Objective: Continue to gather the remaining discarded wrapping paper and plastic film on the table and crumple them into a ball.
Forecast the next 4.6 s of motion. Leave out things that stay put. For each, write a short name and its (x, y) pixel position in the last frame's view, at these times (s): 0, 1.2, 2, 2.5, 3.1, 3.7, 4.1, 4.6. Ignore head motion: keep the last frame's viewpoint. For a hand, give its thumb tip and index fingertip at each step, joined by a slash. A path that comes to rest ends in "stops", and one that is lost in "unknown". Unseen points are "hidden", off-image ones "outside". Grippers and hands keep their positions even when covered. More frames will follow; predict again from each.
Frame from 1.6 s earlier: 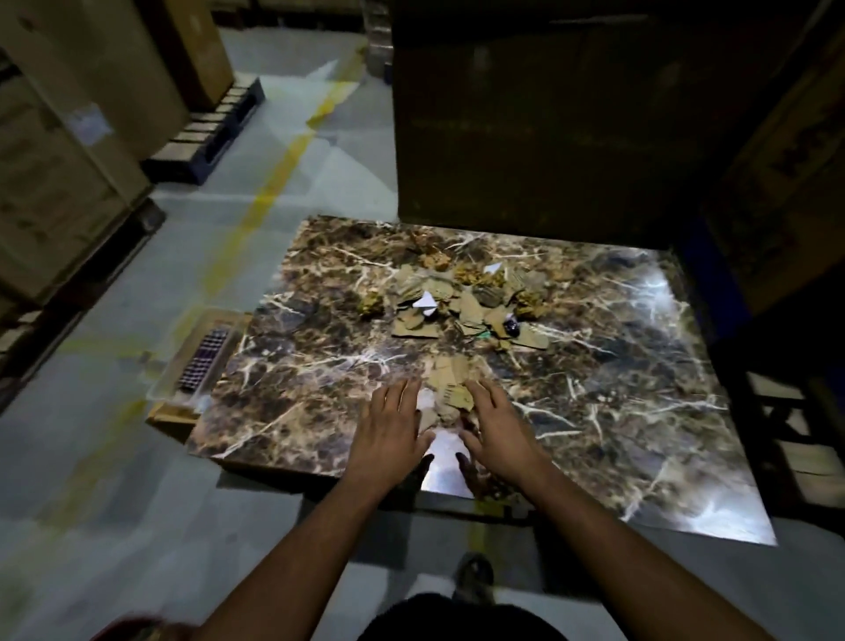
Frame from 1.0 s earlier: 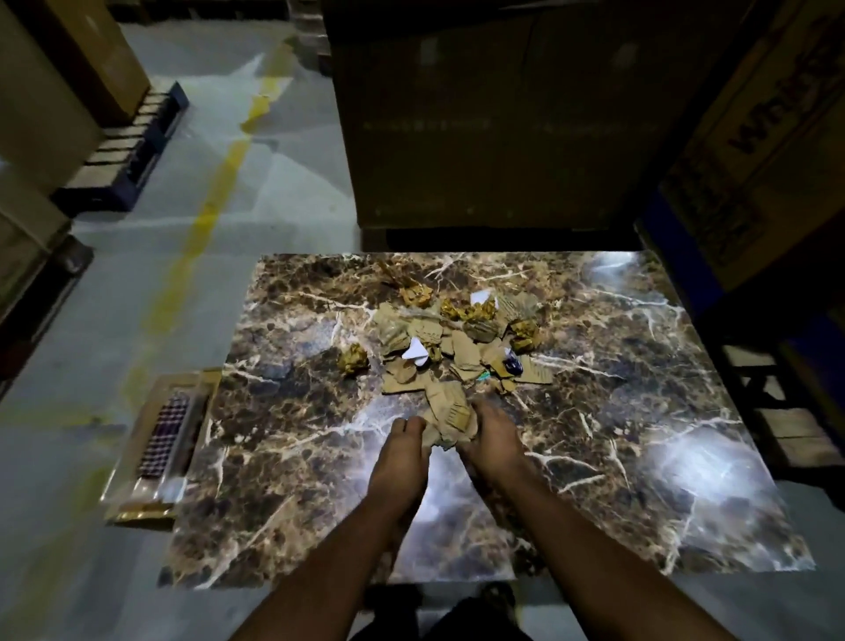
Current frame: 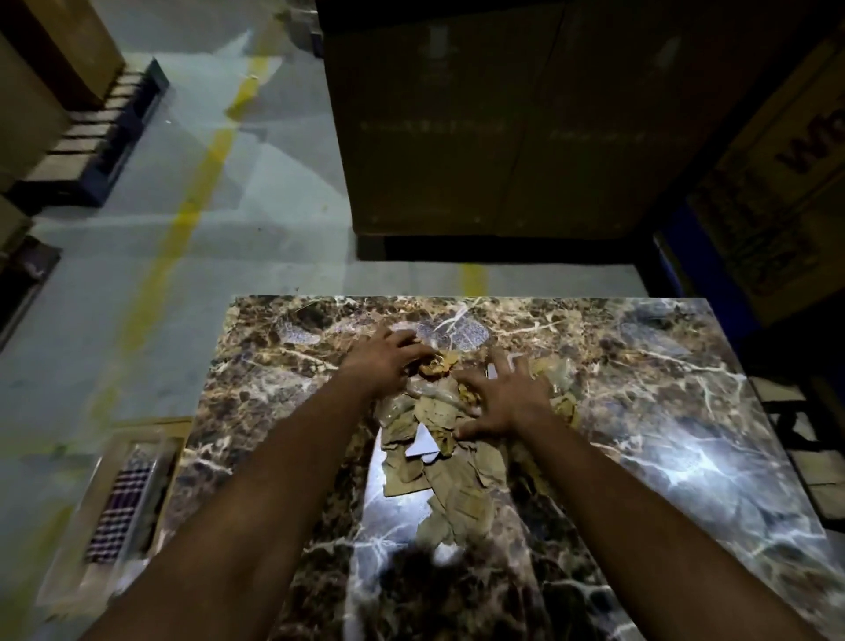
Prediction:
wad of paper scraps and plastic film: (438, 403) (439, 469) (446, 457) (455, 455) (475, 450) (503, 434) (445, 467) outside
bunch of brown cardboard scraps: (495, 410) (534, 415) stops
left hand: (405, 380)/(430, 349) (345, 456)/(350, 428) (431, 460)/(431, 438) (446, 445)/(447, 429) (458, 441)/(469, 412) (494, 417)/(508, 409) (429, 451)/(439, 437) outside
right hand: (455, 435)/(457, 371) (529, 459)/(538, 427) (451, 462)/(456, 447) (457, 448)/(452, 424) (468, 439)/(466, 421) (513, 431)/(504, 414) (450, 462)/(436, 443) outside

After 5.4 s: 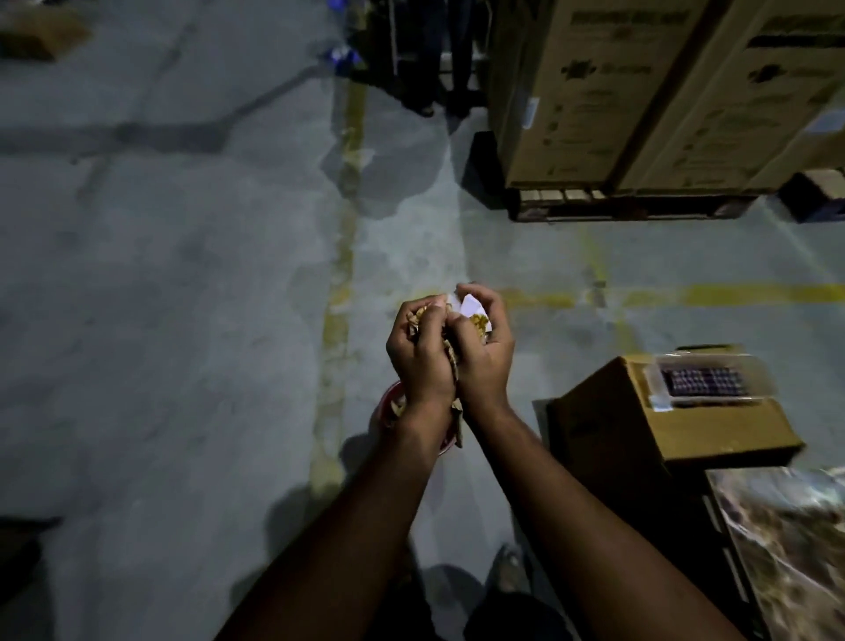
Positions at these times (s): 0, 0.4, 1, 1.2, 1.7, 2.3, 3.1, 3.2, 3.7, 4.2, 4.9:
wad of paper scraps and plastic film: (452, 330) (419, 326) (415, 396) (414, 409) stops
left hand: (437, 307)/(444, 305) (409, 315)/(413, 309) (401, 393)/(406, 386) (405, 400)/(403, 387) (415, 415)/(405, 396) (412, 422)/(406, 406) (412, 413)/(403, 391) (412, 406)/(403, 382) (468, 384)/(454, 343) (806, 533)/(808, 459) outside
right hand: (452, 317)/(457, 292) (420, 320)/(422, 303) (415, 383)/(413, 377) (416, 390)/(413, 384) (425, 388)/(429, 384) (412, 419)/(419, 402) (413, 404)/(415, 388) (414, 398)/(415, 382) (481, 378)/(493, 348) (839, 582)/outside outside

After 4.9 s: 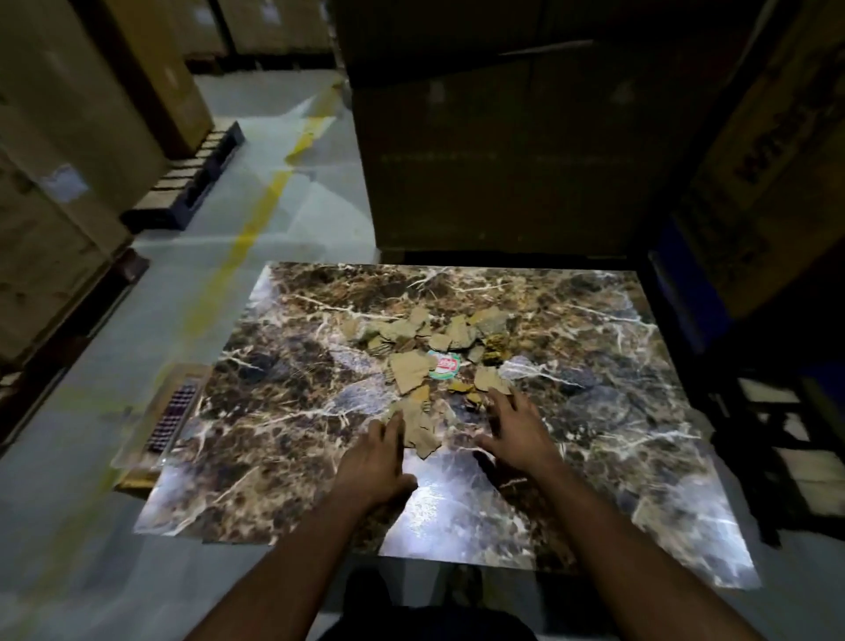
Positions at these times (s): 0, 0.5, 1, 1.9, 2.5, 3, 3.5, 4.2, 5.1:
bunch of brown cardboard scraps: (436, 341) (436, 341) (429, 344) (432, 338) (441, 307) (418, 292) (225, 350) outside outside
small bunch of flat cardboard pieces: (419, 426) (434, 407) (425, 408) stops
left hand: (416, 478)/(396, 411) (413, 416)/(418, 397) (384, 327)/(375, 305) (421, 315)/(425, 305) (432, 283)/(433, 278) (411, 271)/(412, 259) (200, 332)/(180, 321) outside outside
right hand: (475, 437)/(491, 389) (468, 415)/(459, 395) (464, 318)/(477, 299) (427, 320)/(426, 309) (442, 287)/(438, 276) (423, 271)/(413, 249) (220, 330)/(195, 315) outside outside

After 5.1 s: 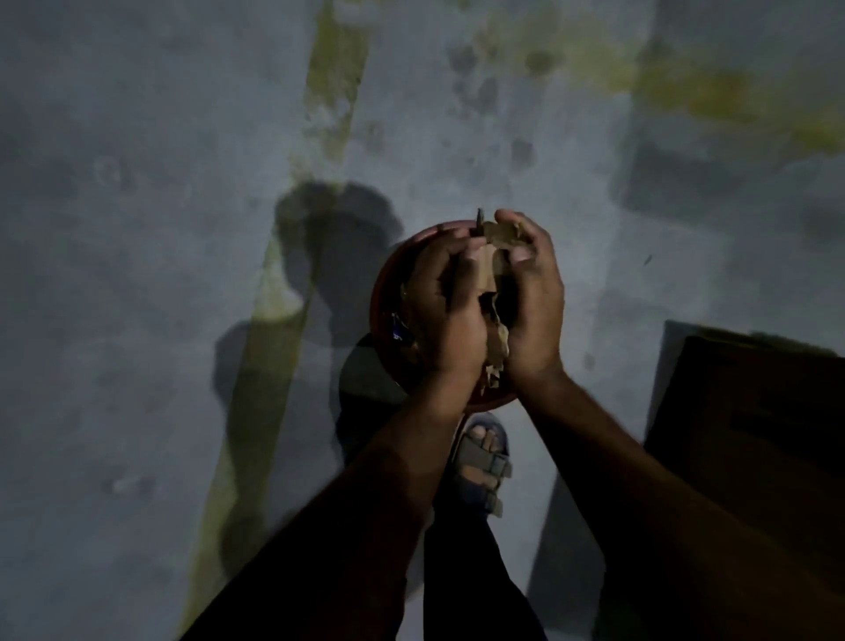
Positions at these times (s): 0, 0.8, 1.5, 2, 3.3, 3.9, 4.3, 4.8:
bunch of brown cardboard scraps: (488, 284) (455, 298) (458, 311) stops
left hand: (466, 253)/(479, 243) (449, 320)/(445, 276) (452, 329)/(434, 267) unknown
right hand: (512, 252)/(498, 223) (453, 315)/(464, 278) (463, 302)/(473, 260) unknown

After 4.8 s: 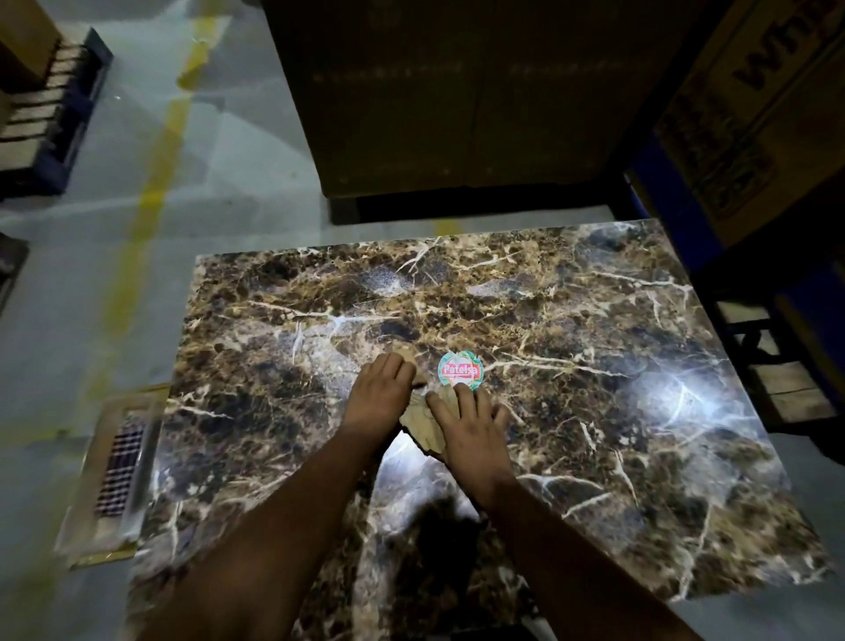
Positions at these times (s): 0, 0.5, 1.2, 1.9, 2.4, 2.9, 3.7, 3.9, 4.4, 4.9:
small bunch of flat cardboard pieces: (422, 420) (423, 422) (427, 429) (453, 393) hidden hidden (193, 618) outside outside outside
left hand: (412, 389)/(408, 379) (384, 407)/(390, 394) (417, 416)/(417, 394) (470, 389)/(466, 402) (465, 338)/(480, 315) (482, 394)/(501, 369) outside outside outside outside
right hand: (439, 438)/(437, 401) (440, 440)/(451, 385) (431, 419)/(418, 401) (469, 377)/(465, 370) (467, 324)/(453, 338) (486, 364)/(466, 375) outside outside outside outside

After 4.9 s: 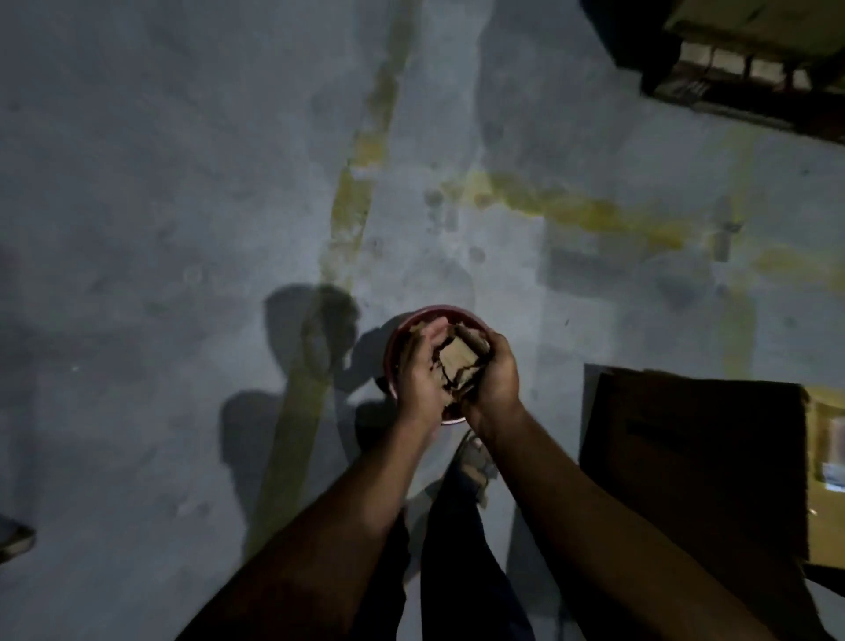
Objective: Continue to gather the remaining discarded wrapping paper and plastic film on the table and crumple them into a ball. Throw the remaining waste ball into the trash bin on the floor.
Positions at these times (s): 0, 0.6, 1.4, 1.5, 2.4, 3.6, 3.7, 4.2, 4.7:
left hand: (434, 335)/(454, 326) (399, 323)/(413, 329) (605, 504)/(600, 365) (727, 614)/(739, 422) unknown
right hand: (486, 337)/(453, 334) (517, 328)/(487, 332) (640, 527)/(667, 398) outside/(804, 477) unknown

